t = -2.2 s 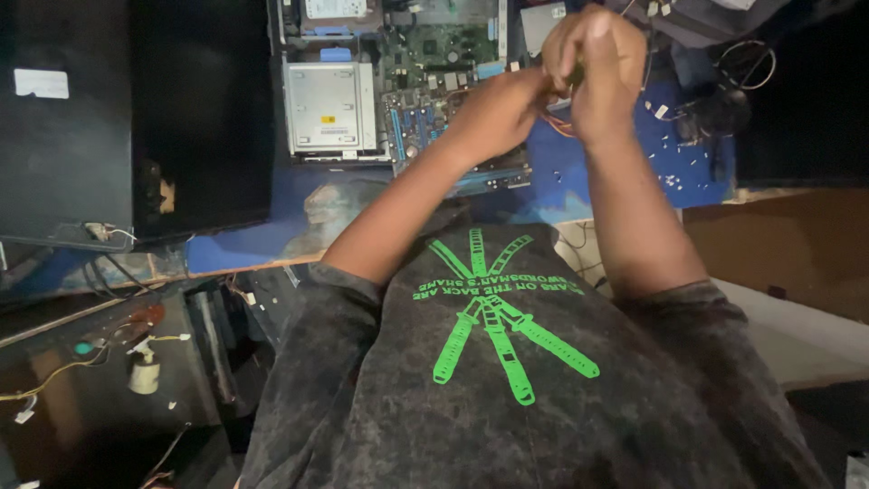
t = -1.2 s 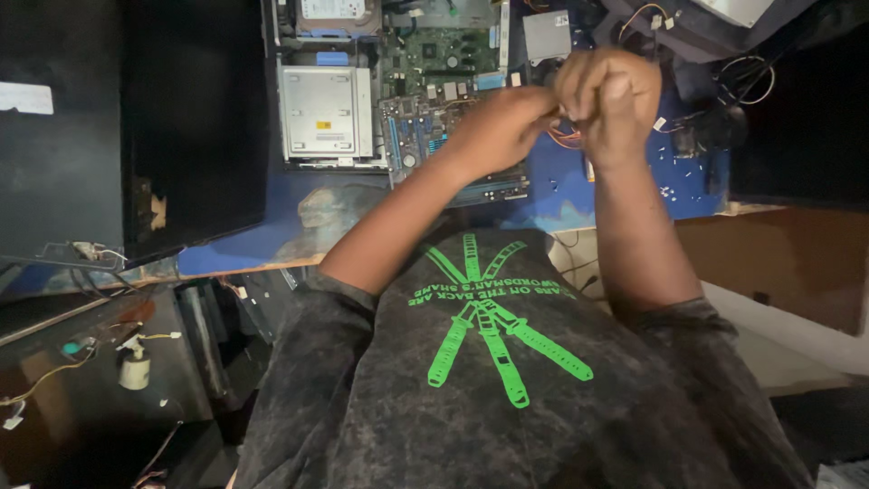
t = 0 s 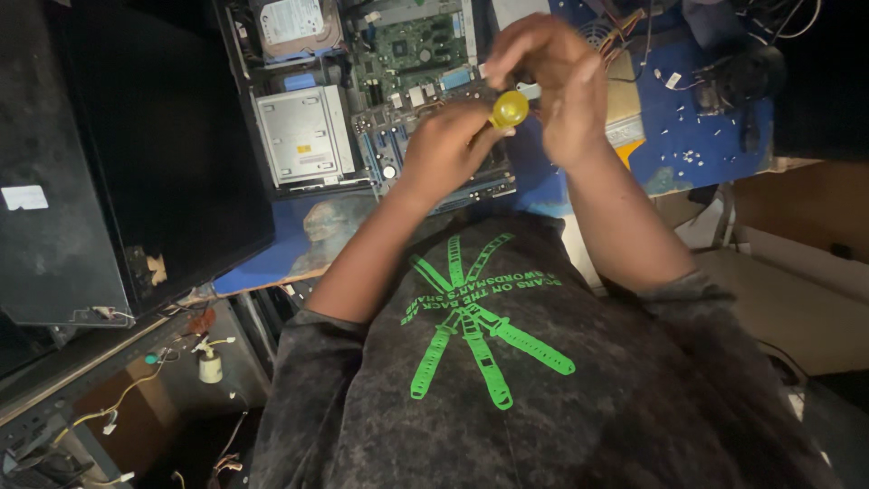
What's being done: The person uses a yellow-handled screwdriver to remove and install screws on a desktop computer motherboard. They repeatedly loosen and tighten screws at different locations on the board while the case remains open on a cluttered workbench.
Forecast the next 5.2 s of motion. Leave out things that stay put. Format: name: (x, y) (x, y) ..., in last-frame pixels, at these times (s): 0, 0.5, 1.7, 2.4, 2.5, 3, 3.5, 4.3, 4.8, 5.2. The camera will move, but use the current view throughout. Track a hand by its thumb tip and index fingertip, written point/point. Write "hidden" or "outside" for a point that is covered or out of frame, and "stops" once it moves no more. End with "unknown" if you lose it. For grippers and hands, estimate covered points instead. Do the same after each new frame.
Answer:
yellow-handled screwdriver: (506, 113) (452, 121) (323, 208) (505, 109) (517, 117) (505, 102) (508, 99) (506, 103) (505, 104) (507, 130)
left hand: (510, 136)/(493, 124) (491, 139)/(479, 121) (378, 193)/(360, 186) (491, 134)/(482, 121) (496, 136)/(486, 122) (494, 129)/(488, 112) (497, 128)/(491, 112) (497, 127)/(493, 110) (497, 130)/(491, 114) (499, 137)/(496, 113)
right hand: (604, 73)/(511, 68) (517, 114)/(513, 102) (508, 117)/(504, 112) (479, 129)/(486, 72) (492, 138)/(502, 77) (486, 125)/(492, 75) (488, 123)/(492, 75) (487, 125)/(492, 68) (488, 127)/(489, 70) (479, 144)/(485, 95)

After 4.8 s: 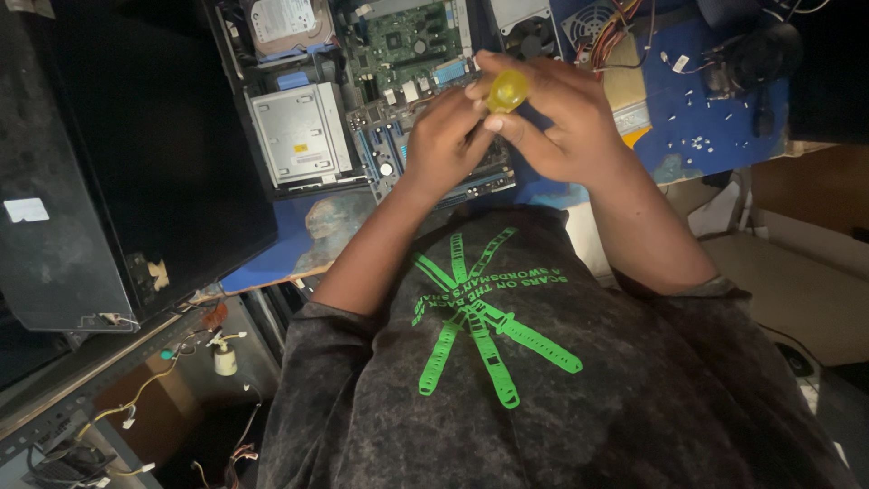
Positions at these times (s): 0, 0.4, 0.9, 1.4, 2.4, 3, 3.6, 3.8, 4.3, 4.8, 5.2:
yellow-handled screwdriver: (504, 94) (507, 121) (502, 105) (406, 145) (330, 214) (465, 89) (461, 79) (463, 77) (475, 83) (457, 113) (461, 96)
left hand: (498, 120)/(491, 104) (500, 127)/(496, 102) (484, 126)/(490, 106) (452, 131)/(454, 109) (387, 201)/(370, 180) (466, 122)/(472, 100) (463, 115)/(467, 92) (465, 112)/(468, 86) (465, 122)/(479, 103) (471, 126)/(460, 98) (474, 127)/(481, 102)
right hand: (486, 120)/(485, 61) (477, 137)/(481, 87) (490, 125)/(491, 77) (520, 71)/(514, 56) (502, 113)/(501, 103) (468, 123)/(464, 76) (469, 109)/(455, 66) (467, 112)/(453, 69) (470, 119)/(470, 75) (436, 138)/(433, 79) (461, 132)/(442, 68)

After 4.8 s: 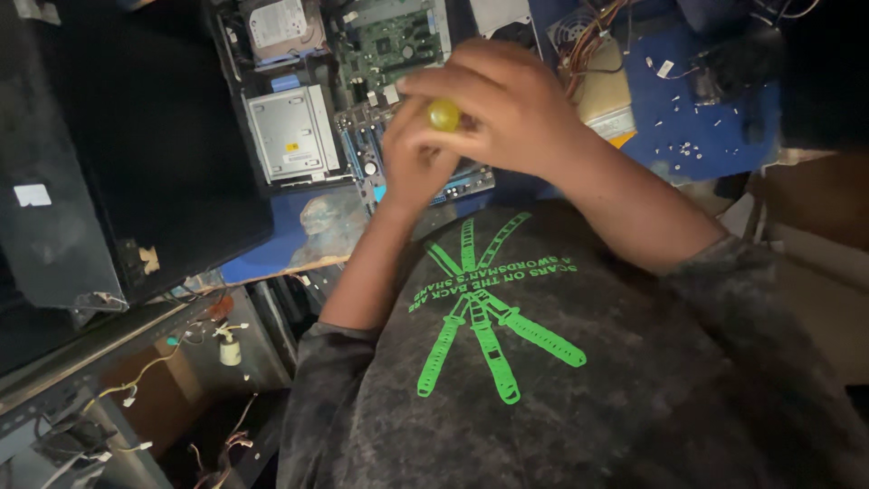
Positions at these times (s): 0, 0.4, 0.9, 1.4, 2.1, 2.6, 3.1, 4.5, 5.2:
yellow-handled screwdriver: (444, 115) (446, 100) (474, 85) (486, 110) (465, 109) (469, 107) (467, 95) (465, 107) (460, 92)
left hand: (462, 129)/(451, 101) (464, 130)/(470, 106) (479, 120)/(476, 92) (474, 124)/(467, 88) (480, 118)/(478, 97) (474, 113)/(458, 66) (481, 109)/(461, 62) (478, 176)/(450, 109) (469, 172)/(448, 110)
right hand: (419, 140)/(414, 82) (442, 134)/(418, 71) (453, 125)/(447, 65) (498, 78)/(442, 43) (453, 141)/(440, 84) (456, 142)/(455, 91) (464, 110)/(449, 81) (426, 152)/(471, 140) (406, 74)/(450, 105)

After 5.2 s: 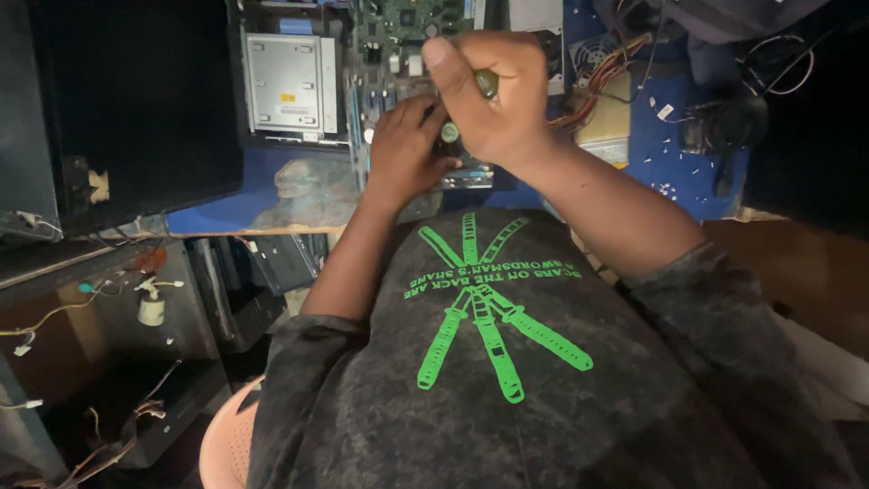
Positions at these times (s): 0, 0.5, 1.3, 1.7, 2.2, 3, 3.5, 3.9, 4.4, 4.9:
yellow-handled screwdriver: (483, 84) (553, 119) (611, 299) (618, 312) (635, 275) (606, 225) (600, 226) (572, 227) (558, 194) (495, 145)
motherboard with black cooling fan: (420, 130) (423, 112) (417, 116) stops
left hand: (454, 168)/(447, 102) (447, 146)/(448, 81) (515, 162)/(529, 138) (522, 163)/(532, 139) (492, 190)/(498, 184) (442, 152)/(452, 141) (449, 143)/(459, 133) (450, 133)/(461, 133) (468, 134)/(484, 126) (473, 152)/(483, 120)
right hand: (436, 51)/(467, 95) (518, 101)/(530, 125) (645, 288)/(642, 312) (658, 304)/(650, 329) (748, 308)/(722, 320) (863, 331)/(789, 324) (825, 330)/(764, 323) (697, 343)/(680, 330) (592, 289)/(605, 280) (487, 178)/(513, 184)

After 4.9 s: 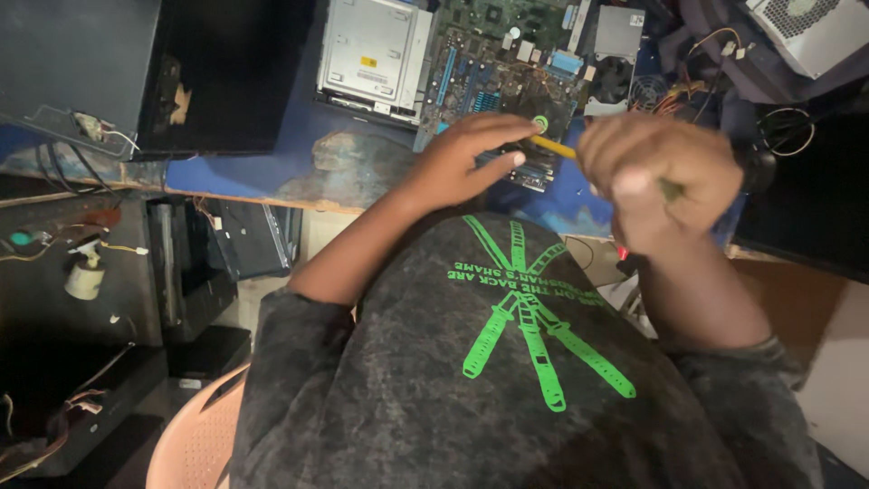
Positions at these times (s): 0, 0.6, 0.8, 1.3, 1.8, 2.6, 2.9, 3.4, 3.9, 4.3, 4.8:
yellow-handled screwdriver: (570, 152) (545, 129) (544, 129) (542, 130) (537, 120) (571, 110) (542, 112) (570, 108) (576, 111) (576, 119) (580, 118)
left hand: (516, 158)/(533, 130) (517, 142)/(522, 128) (516, 141)/(523, 128) (514, 142)/(521, 130) (503, 137)/(523, 120) (548, 133)/(555, 99) (539, 122)/(554, 79) (557, 135)/(575, 88) (554, 151)/(578, 88) (551, 152)/(579, 94) (571, 149)/(577, 96)
right hand: (627, 175)/(618, 188) (569, 95)/(578, 135) (565, 96)/(576, 130) (562, 98)/(573, 133) (547, 138)/(552, 106) (539, 104)/(600, 101) (526, 152)/(574, 129) (553, 108)/(587, 74) (550, 120)/(603, 109) (538, 121)/(588, 103) (564, 109)/(617, 106)

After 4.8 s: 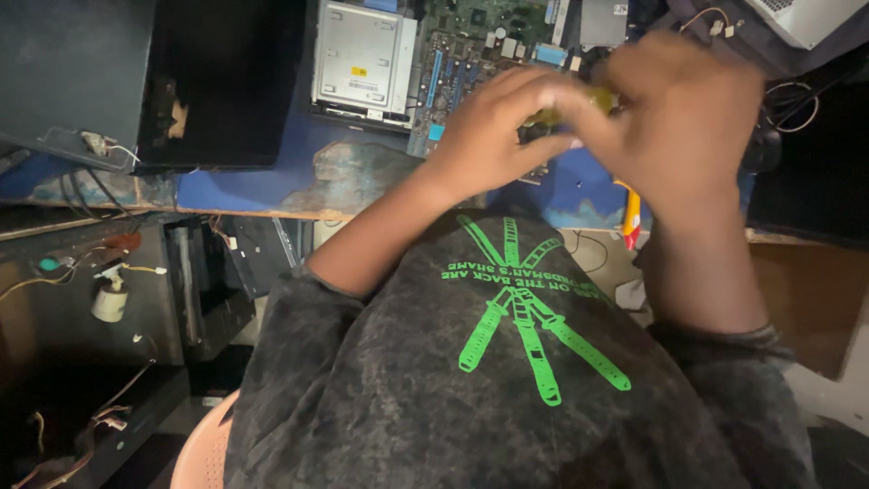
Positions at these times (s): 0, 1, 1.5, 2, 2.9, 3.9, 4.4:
yellow-handled screwdriver: (570, 109) (551, 115) (537, 94) (535, 97) (600, 139) (648, 311) (666, 276)
motherboard with black cooling fan: (486, 106) (486, 106) (491, 110) (488, 114) (494, 96) (424, 88) (424, 88)
left hand: (566, 142)/(566, 88) (476, 132)/(466, 110) (424, 158)/(414, 161) (421, 161)/(398, 168) (424, 129)/(416, 137) (531, 181)/(539, 157) (535, 158)/(541, 161)
right hand: (551, 100)/(605, 92) (527, 109)/(577, 106) (580, 32)/(589, 84) (560, 13)/(559, 78) (704, 117)/(699, 118) (681, 295)/(674, 321) (717, 271)/(701, 292)

